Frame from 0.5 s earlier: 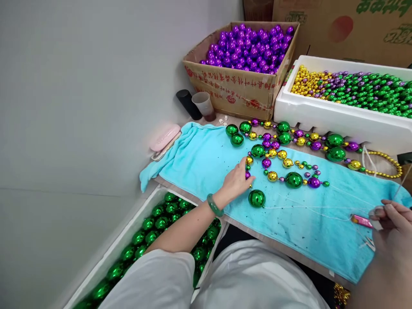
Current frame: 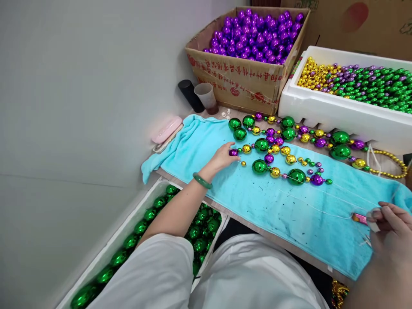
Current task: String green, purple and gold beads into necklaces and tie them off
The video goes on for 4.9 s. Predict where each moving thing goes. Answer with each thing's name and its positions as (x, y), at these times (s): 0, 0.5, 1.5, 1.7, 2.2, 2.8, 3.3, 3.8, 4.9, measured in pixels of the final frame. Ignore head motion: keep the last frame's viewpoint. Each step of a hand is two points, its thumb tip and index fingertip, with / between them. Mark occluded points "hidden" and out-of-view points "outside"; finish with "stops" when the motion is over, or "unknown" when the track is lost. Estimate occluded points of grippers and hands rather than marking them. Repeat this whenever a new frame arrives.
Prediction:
long beading needle with white thread: (390, 201) (376, 197) (349, 190) (346, 168) (345, 179) (312, 187) (320, 186) (329, 187) (321, 185)
small light purple bead: hidden hidden hidden hidden (319, 161) (300, 154) (312, 162) (334, 198) (330, 199)
medium gold bead: hidden hidden hidden hidden hidden hidden hidden (292, 154) (304, 154)
left hand: (239, 158)/(235, 144) (250, 167)/(250, 154) (277, 160)/(280, 156) (308, 164)/(306, 166) (321, 165)/(323, 163) (298, 153)/(303, 151) (315, 163)/(316, 161) (291, 163)/(295, 160) (303, 149)/(305, 153)

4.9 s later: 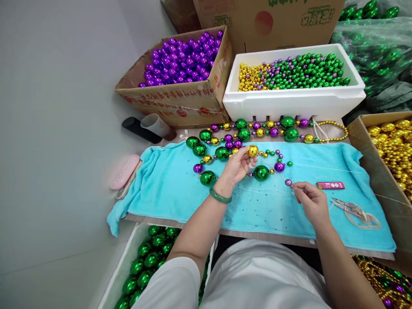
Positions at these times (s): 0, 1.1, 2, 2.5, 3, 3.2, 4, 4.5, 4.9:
long beading needle with white thread: (278, 173) (280, 174) (294, 160) (283, 163) (280, 163) (282, 166) (285, 152) stops
small light purple bead: (288, 183) (291, 183) (303, 176) (296, 178) (292, 181) (292, 181) (299, 177) stops
medium gold bead: (253, 151) (263, 157) (298, 167) (289, 170) (286, 171) (288, 173) (294, 169) stops
small green bead: hidden hidden (270, 148) (268, 144) (279, 165) (282, 164) (290, 162) stops
left hand: (250, 147)/(255, 150) (263, 160)/(267, 153) (269, 151)/(274, 151) (267, 143)/(271, 141) (279, 162)/(275, 146) (281, 175)/(279, 156) (198, 149)/(195, 145) (202, 152)/(202, 149) (228, 157)/(229, 154)
right hand: (294, 188)/(291, 189) (295, 188)/(293, 190) (307, 181)/(304, 183) (300, 183)/(298, 186) (294, 186)/(293, 187) (293, 187)/(293, 186) (299, 182)/(299, 183) (302, 186)/(303, 186) (300, 186)/(301, 186)

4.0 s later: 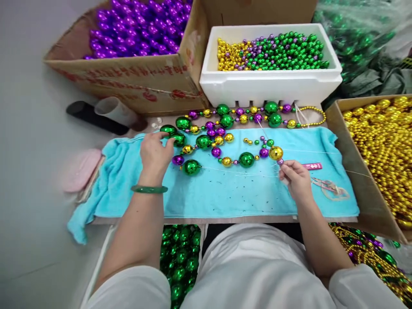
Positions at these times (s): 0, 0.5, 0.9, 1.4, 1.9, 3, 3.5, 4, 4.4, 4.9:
long beading needle with white thread: (267, 137) (269, 138) (268, 137) (264, 138) (248, 151) (249, 156) (254, 157) (259, 158) (264, 149) (271, 148)
small light purple bead: (281, 161) (282, 164) (281, 164) (280, 164) (269, 170) (269, 173) (273, 170) (273, 171) (263, 185) hidden
medium gold bead: (276, 154) (279, 156) (276, 155) (275, 155) (261, 163) (261, 166) (265, 165) (266, 165) (261, 177) (259, 184)
small green bead: (272, 147) (274, 147) (272, 148) (270, 148) (253, 156) (254, 160) (257, 158) (259, 158) (262, 171) hidden
medium purple bead: (220, 132) (220, 132) (220, 132) (220, 132) (224, 131) (231, 140) (241, 146) (252, 150) (262, 163) (267, 178)
left hand: (172, 139)/(168, 135) (177, 142)/(177, 139) (207, 146)/(209, 143) (224, 137)/(223, 133) (218, 126)/(225, 124) (229, 137)/(228, 137) (248, 151)/(234, 133) (252, 148)/(249, 145) (265, 141)/(267, 143) (272, 116)/(276, 115)
right hand: (281, 165)/(281, 167) (284, 170)/(284, 169) (282, 169)/(283, 169) (282, 168)/(282, 169) (272, 173)/(272, 176) (273, 176)/(273, 179) (276, 174)/(276, 176) (276, 174)/(275, 172) (279, 168)/(276, 164) (272, 168)/(269, 167)

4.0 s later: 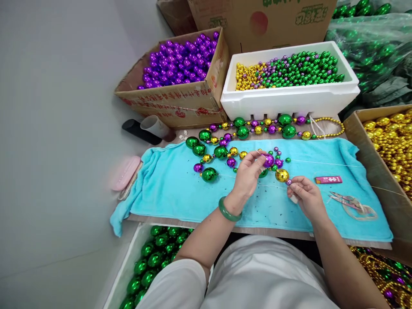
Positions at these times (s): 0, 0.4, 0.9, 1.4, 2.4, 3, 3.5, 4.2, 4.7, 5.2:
long beading needle with white thread: (275, 168) (280, 160) (286, 159) (334, 169) (300, 157) (276, 171) (276, 169) (283, 166) (269, 173) (262, 172)
small light purple bead: (288, 182) (278, 194) hidden hidden hidden hidden hidden hidden hidden hidden
medium gold bead: (282, 175) (276, 187) (275, 194) hidden hidden hidden hidden (226, 179) stops
small green bead: (275, 168) (277, 181) hidden hidden (235, 186) stops
medium purple bead: (268, 160) (277, 173) (282, 188) (269, 189) (246, 191) stops
small gold bead: (260, 151) (260, 151) (260, 151) (260, 151) (262, 150) (254, 144) (255, 146) (290, 178) (281, 182) (276, 186)
large green bead: (199, 149) (199, 149) (199, 149) (199, 149) (199, 149) (199, 149) (199, 149) (199, 149) (208, 143) (239, 148)
left hand: (268, 158)/(265, 155) (281, 152)/(283, 154) (287, 131)/(291, 129) (274, 195)/(277, 195) (258, 150)/(265, 151) (252, 145)/(255, 142) (254, 147)/(258, 143) (233, 142)/(231, 142) (204, 140)/(209, 142) (230, 144)/(242, 145)
right hand: (291, 185)/(291, 182) (295, 179)/(292, 175) (288, 179)/(285, 178) (344, 167)/(342, 167) (302, 177)/(302, 176) (288, 185)/(287, 187) (290, 186)/(290, 188) (293, 183)/(293, 184) (285, 187)/(284, 188) (281, 191)/(280, 192)

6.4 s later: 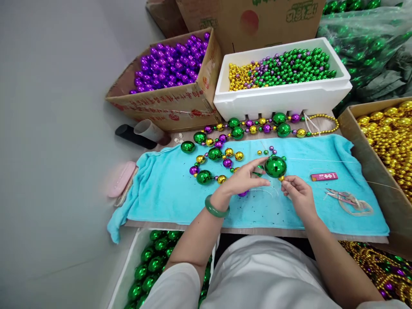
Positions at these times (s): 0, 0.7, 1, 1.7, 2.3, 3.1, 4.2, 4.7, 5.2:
long beading needle with white thread: (273, 159) (300, 146) (285, 149) (270, 158) (277, 160) (314, 150) (330, 125) (337, 131) (263, 189)
partly strung green, purple and gold necklace: (215, 160) (215, 160) (215, 160) (215, 160) (215, 160) (215, 160) (213, 171) (217, 169) (213, 163)
medium purple bead: (243, 193) (243, 193) (243, 193) (243, 193) (243, 193) (243, 193) (247, 185) (240, 188) (240, 188)
small gold bead: (281, 178) (303, 172) (295, 175) (284, 177) (270, 183) (253, 190) stops
large green bead: (276, 167) (301, 161) (290, 164) (276, 168) (278, 178) (264, 191) stops
small light purple bead: (271, 148) (273, 146) (266, 139) (260, 142) (279, 171) (278, 193) stops
medium gold bead: (239, 156) (239, 156) (239, 156) (239, 156) (239, 156) (239, 156) (239, 156) (239, 156) (227, 169)
left hand: (269, 184)/(272, 160) (275, 149)/(275, 148) (269, 137)/(271, 134) (261, 143)/(260, 132) (282, 155)/(281, 156) (230, 146)/(232, 143) (242, 191)/(247, 180) (218, 191)/(218, 185) (217, 165)/(224, 163)
right hand: (283, 182)/(283, 184) (302, 177)/(302, 177) (297, 179)/(297, 180) (286, 182)/(286, 184) (295, 181)/(294, 171) (301, 173)/(301, 170) (323, 178)/(326, 173) (331, 178)/(333, 174) (281, 195)/(280, 196)

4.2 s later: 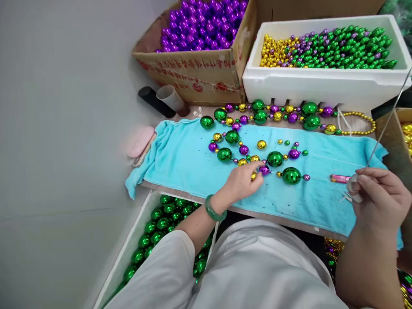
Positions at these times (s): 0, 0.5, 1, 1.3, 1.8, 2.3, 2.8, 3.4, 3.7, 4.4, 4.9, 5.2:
long beading needle with white thread: (388, 120) (394, 129) (282, 177) (276, 169) (277, 168) (294, 161) (292, 166) (292, 167) (292, 168) (303, 163) (314, 139) (307, 153)
partly strung green, purple and gold necklace: (234, 149) (233, 149) (229, 142) stops
medium purple bead: (264, 171) (255, 171) stops
medium gold bead: (261, 145) (261, 145) (245, 151) (256, 142) (255, 140) (275, 135) (274, 133) (275, 139) (273, 141) (305, 172) (316, 169) (311, 171)
small green bead: (287, 142) (287, 142) (287, 142) (287, 142) (287, 142) (287, 142) (287, 142) (287, 142) (287, 142) (287, 142) (290, 139) (291, 124)
left hand: (260, 175)/(266, 166) (232, 171)/(232, 165) (240, 143)/(248, 143) (253, 134)/(259, 137) (251, 132)/(257, 134) (288, 136)/(282, 124) (289, 134)/(284, 126) (276, 133)/(281, 129) (275, 137)/(279, 134) (294, 153)/(298, 147) (287, 144)/(292, 143) (292, 125)/(294, 120)
right hand: (358, 178)/(363, 174) (367, 180)/(370, 176) (301, 186)/(298, 187) (297, 193)/(293, 195) (297, 191)/(294, 193) (310, 184)/(308, 183) (301, 182)/(300, 184) (303, 185)/(302, 188) (304, 186)/(302, 189) (314, 182)/(313, 183) (325, 179)/(323, 181) (322, 181)/(320, 183)

